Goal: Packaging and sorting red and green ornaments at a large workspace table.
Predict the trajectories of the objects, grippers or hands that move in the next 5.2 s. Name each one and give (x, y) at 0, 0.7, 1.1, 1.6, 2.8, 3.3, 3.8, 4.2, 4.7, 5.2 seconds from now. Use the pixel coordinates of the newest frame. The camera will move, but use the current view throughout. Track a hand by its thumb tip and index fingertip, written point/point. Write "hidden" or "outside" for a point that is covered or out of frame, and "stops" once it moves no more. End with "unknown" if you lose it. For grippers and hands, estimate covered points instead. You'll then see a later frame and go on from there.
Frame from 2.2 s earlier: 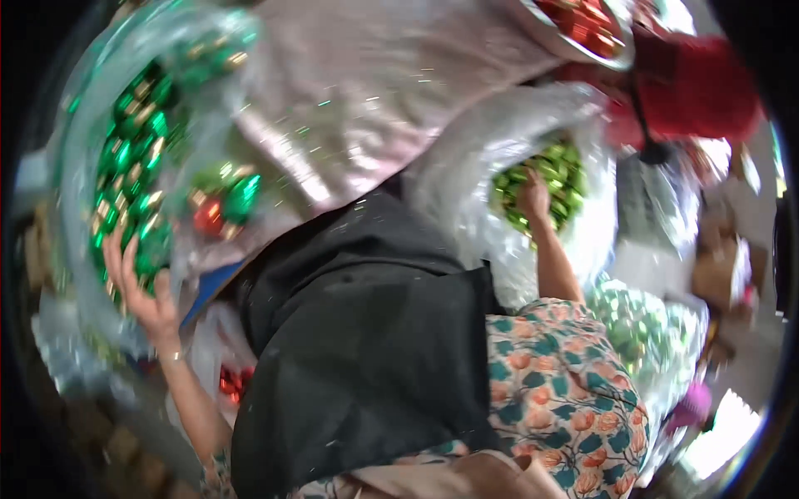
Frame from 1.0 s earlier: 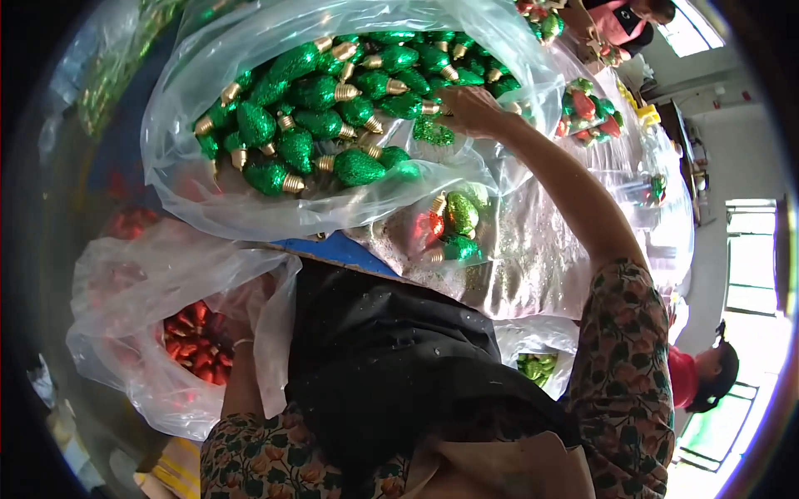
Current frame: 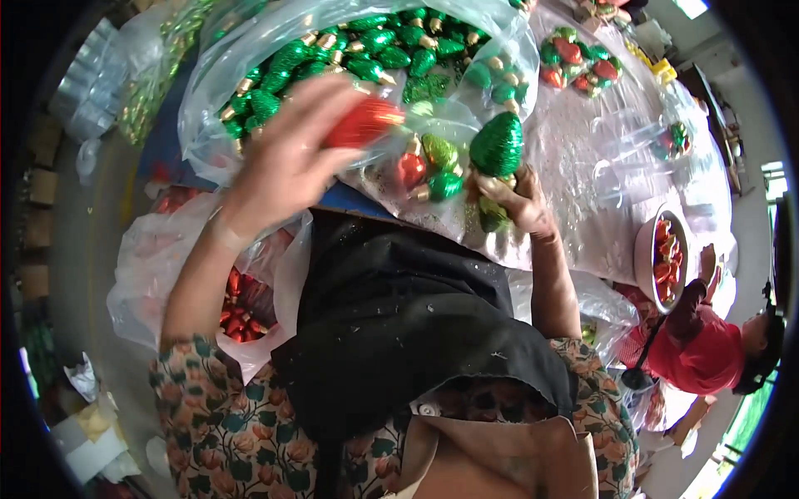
dark green glitter bulb ornament: (497, 145) (499, 149) (505, 154) (476, 145) (431, 153) (442, 145) (431, 152) (437, 154) hidden hidden
lime green glitter bulb ornament: (494, 212) (519, 200) (525, 202) hidden hidden (473, 129) (450, 161) (435, 172) stops
red glitter bulb ornament: (362, 124) (455, 199) (463, 168) (459, 164) hidden (480, 165) (480, 165) (484, 159) (488, 154) (471, 164)
left hand: (339, 152)/(348, 100) (438, 191)/(464, 182) (452, 156)/(467, 151) (455, 144)/(468, 143) (423, 112)/(427, 111) (445, 106)/(450, 83) (443, 142)/(434, 121) (455, 124)/(464, 98) (450, 170)/(465, 146) (451, 178)/(462, 155)
right hand: (477, 184)/(472, 168) (498, 191)/(483, 175) (505, 194)/(490, 180) (510, 156)/(518, 145) (447, 159)/(444, 144) (462, 99)/(457, 90) (469, 144)/(470, 139) (465, 188)/(466, 172) (603, 329)/(611, 327) (541, 310)/(557, 311)

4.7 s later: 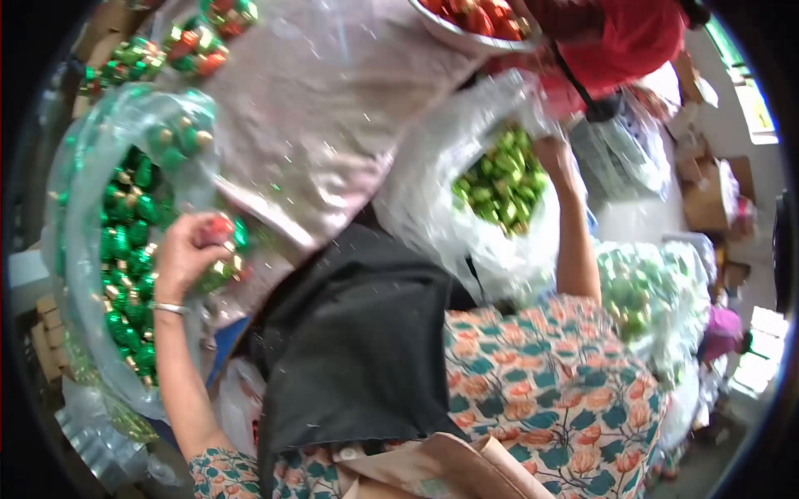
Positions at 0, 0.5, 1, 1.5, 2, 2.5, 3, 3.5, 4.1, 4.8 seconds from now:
red glitter bulb ornament: (215, 231) (235, 230) (236, 229) (227, 226) (235, 225) stops
dark green glitter bulb ornament: hidden hidden hidden hidden hidden hidden (132, 170) (175, 208) (179, 220) (203, 234)
lime green glitter bulb ornament: hidden hidden hidden (493, 176) (311, 166) (233, 158) (176, 155) (237, 187) hidden hidden
red glitter bulb ornament: hidden hidden hidden hidden hidden hidden (283, 421) (184, 263) (212, 269) (214, 277)
left hand: (235, 249)/(226, 220) (251, 242)/(240, 216) (248, 240)/(238, 215) (215, 224)/(213, 207) (261, 439)/(268, 439) (311, 380)/(303, 380) (287, 420)/(283, 422) (184, 259)/(162, 249) (195, 243)/(180, 238) (222, 285)/(198, 263)
right hand: (534, 138)/(540, 127) (485, 173)/(499, 156) (503, 203)/(504, 195) (497, 159)/(482, 163) (290, 175)/(297, 167) (155, 190)/(150, 172) (151, 177)/(151, 164) (198, 212)/(172, 183) (203, 222)/(178, 200) (222, 210)/(191, 213)

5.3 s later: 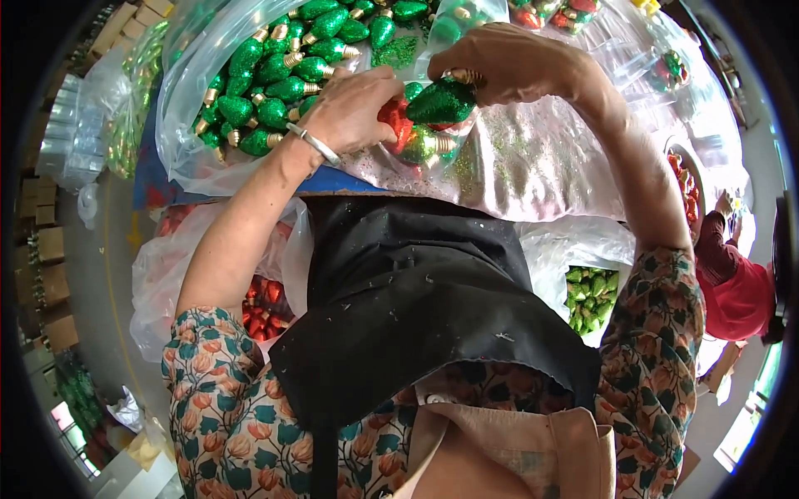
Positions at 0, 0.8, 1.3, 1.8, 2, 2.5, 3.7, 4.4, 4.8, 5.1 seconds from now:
clear plastic tub of ornaments: (428, 137) (428, 137) (428, 137) (428, 137) (428, 137) (428, 137) (428, 137) (428, 137) (434, 135) (470, 126)
dark green glitter bulb ornament: (441, 102) (454, 125) (446, 136) (440, 149) (448, 136) (463, 144) (448, 142) (448, 142) hidden hidden
lime green glitter bulb ornament: hidden hidden hidden hidden hidden (514, 123) (442, 86) (432, 86) (458, 95) (476, 79)
red glitter bulb ornament: (396, 122) (406, 125) (406, 128) (407, 114) (410, 116) (416, 101) (421, 119) (421, 117) (421, 116) (453, 115)
left hand: (390, 131)/(393, 100) (400, 131)/(404, 100) (405, 139)/(409, 104) (407, 133)/(411, 103) (410, 135)/(413, 106) (443, 162)/(435, 128) (434, 169)/(440, 114) (463, 162)/(459, 113) (436, 125)/(439, 87) (435, 109)/(435, 63)
right hand: (481, 91)/(442, 72) (464, 93)/(468, 85) (430, 115)/(435, 97) (452, 160)/(439, 129) (462, 143)/(453, 110) (449, 148)/(459, 126) (478, 115)/(476, 106) (459, 106)/(465, 106) (452, 150)/(456, 144) (497, 151)/(501, 141)

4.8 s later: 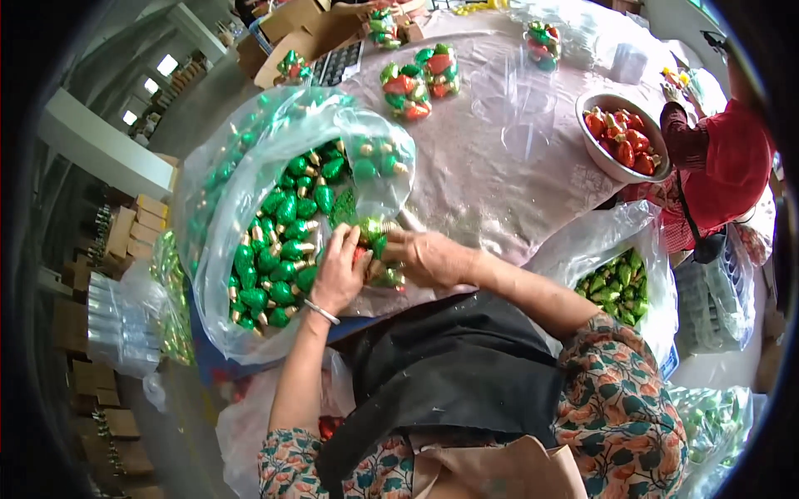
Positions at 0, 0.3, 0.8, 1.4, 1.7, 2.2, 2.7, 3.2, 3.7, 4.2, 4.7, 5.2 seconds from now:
clear plastic tub of ornaments: (381, 262) (392, 239) (415, 112) (453, 45) (447, 49) stops
clear plastic tub: (524, 135) (524, 135) (524, 135) (501, 133) (490, 132) (467, 132) (376, 252) (384, 250) stops
lime green glitter bulb ornament: (373, 228) (374, 211) hidden hidden hidden hidden hidden hidden hidden hidden hidden hidden
red glitter bulb ornament: (361, 256) (374, 245) (406, 105) (441, 37) hidden hidden hidden hidden hidden hidden hidden hidden
red glitter bulb ornament: hidden hidden hidden hidden hidden hidden hidden hidden (289, 423) (295, 373) (305, 312) (327, 230)
dark green glitter bulb ornament: hidden hidden hidden hidden hidden hidden hidden hidden hidden hidden (298, 274) (279, 209)
left hand: (372, 256)/(362, 229) (358, 250)/(340, 221) (320, 324)/(313, 316) (285, 326)/(281, 319) (286, 321)/(284, 317) (299, 380)/(293, 376) (333, 446)/(331, 448) (347, 423)/(337, 422) (271, 414)/(275, 409) (295, 291)/(298, 264) (296, 283)/(283, 267) (291, 214)/(262, 213)
right hand: (391, 267)/(393, 260) (418, 249)/(418, 240) (424, 115)/(418, 107) (434, 71)/(443, 61) (407, 83)/(421, 61) (451, 105)/(459, 107) (373, 257)/(373, 240) (386, 265)/(385, 251) (383, 288)/(381, 271) (602, 219)/(602, 221) (596, 318)/(603, 318) (380, 175)/(395, 137)

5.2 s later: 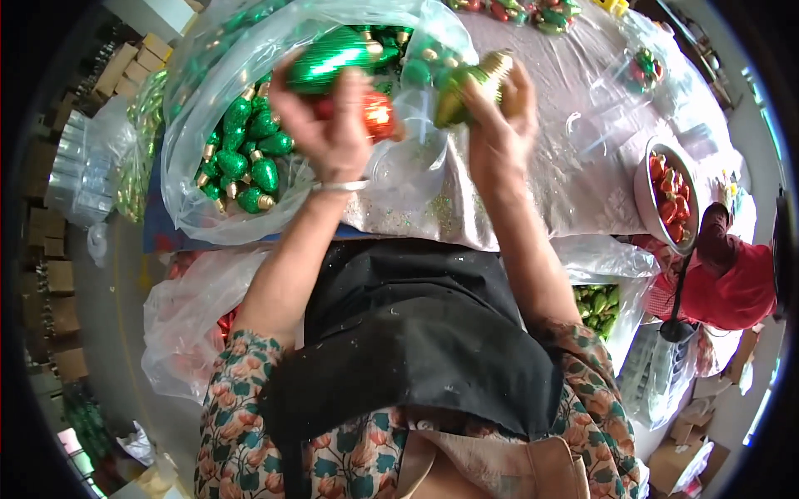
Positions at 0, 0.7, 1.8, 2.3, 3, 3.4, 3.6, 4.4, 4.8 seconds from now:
clear plastic tub: (409, 168) (409, 168) (391, 182) (395, 188) (407, 177) (393, 176) stops
red glitter bulb ornament: (372, 116) (411, 187) stops
dark green glitter bulb ornament: (327, 62) (382, 174) (375, 185) (380, 181) (386, 176) (373, 180) stops
lime green glitter bulb ornament: (469, 91) (404, 163) stops
lime green glitter bulb ornament: hidden hidden hidden hidden hidden hidden hidden (600, 292) (437, 76)
left hand: (344, 75)/(301, 58) (382, 188)/(377, 178) (375, 199)/(369, 189) (381, 199)/(376, 183) (381, 191)/(377, 175) (347, 192)/(348, 184) (334, 184)/(349, 168) (230, 334)/(231, 337) (279, 322)/(276, 325)
right hand: (479, 88)/(507, 60) (446, 129)/(442, 122) (399, 190)/(380, 175) (398, 189)/(399, 177) (416, 170)/(421, 164) (464, 151)/(457, 135) (630, 267)/(625, 272) (605, 292)/(601, 280) (407, 59)/(419, 65)

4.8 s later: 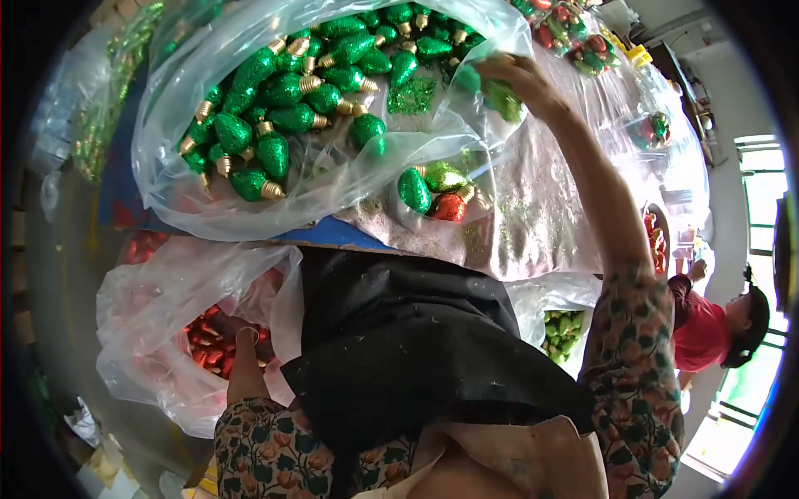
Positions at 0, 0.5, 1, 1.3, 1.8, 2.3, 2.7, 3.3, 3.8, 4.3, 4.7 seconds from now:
lime green glitter bulb ornament: (502, 99) (439, 72) (564, 179) (492, 245) (529, 215) (532, 197) (523, 158) (510, 157) (500, 157) (476, 181) (441, 188)
dark green glitter bulb ornament: (402, 66) (405, 72) (528, 162) (477, 240) (543, 203) (524, 220) (510, 224) (486, 211) (497, 237) stops
red glitter bulb ornament: hidden hidden hidden (202, 319) (461, 167) (417, 176) (416, 169) (428, 153) (435, 158) (441, 165) (442, 156)
left hand: (245, 312)/(241, 315) (239, 303)/(232, 301) (207, 275)/(196, 268) (210, 317)/(192, 307) (460, 187)/(466, 138) (421, 167)/(419, 142) (407, 174)/(421, 149) (404, 157)/(400, 140) (414, 157)/(412, 143) (406, 147)/(407, 142) (404, 146)/(401, 141)
right hand: (480, 70)/(483, 78) (397, 67)/(410, 57) (523, 201)/(529, 147) (473, 267)/(477, 213) (516, 174)/(513, 164) (476, 175)/(492, 167) (467, 187)/(476, 176) (455, 169)/(460, 154) (460, 125)/(460, 120) (454, 141)/(453, 127) (457, 173)/(463, 161)

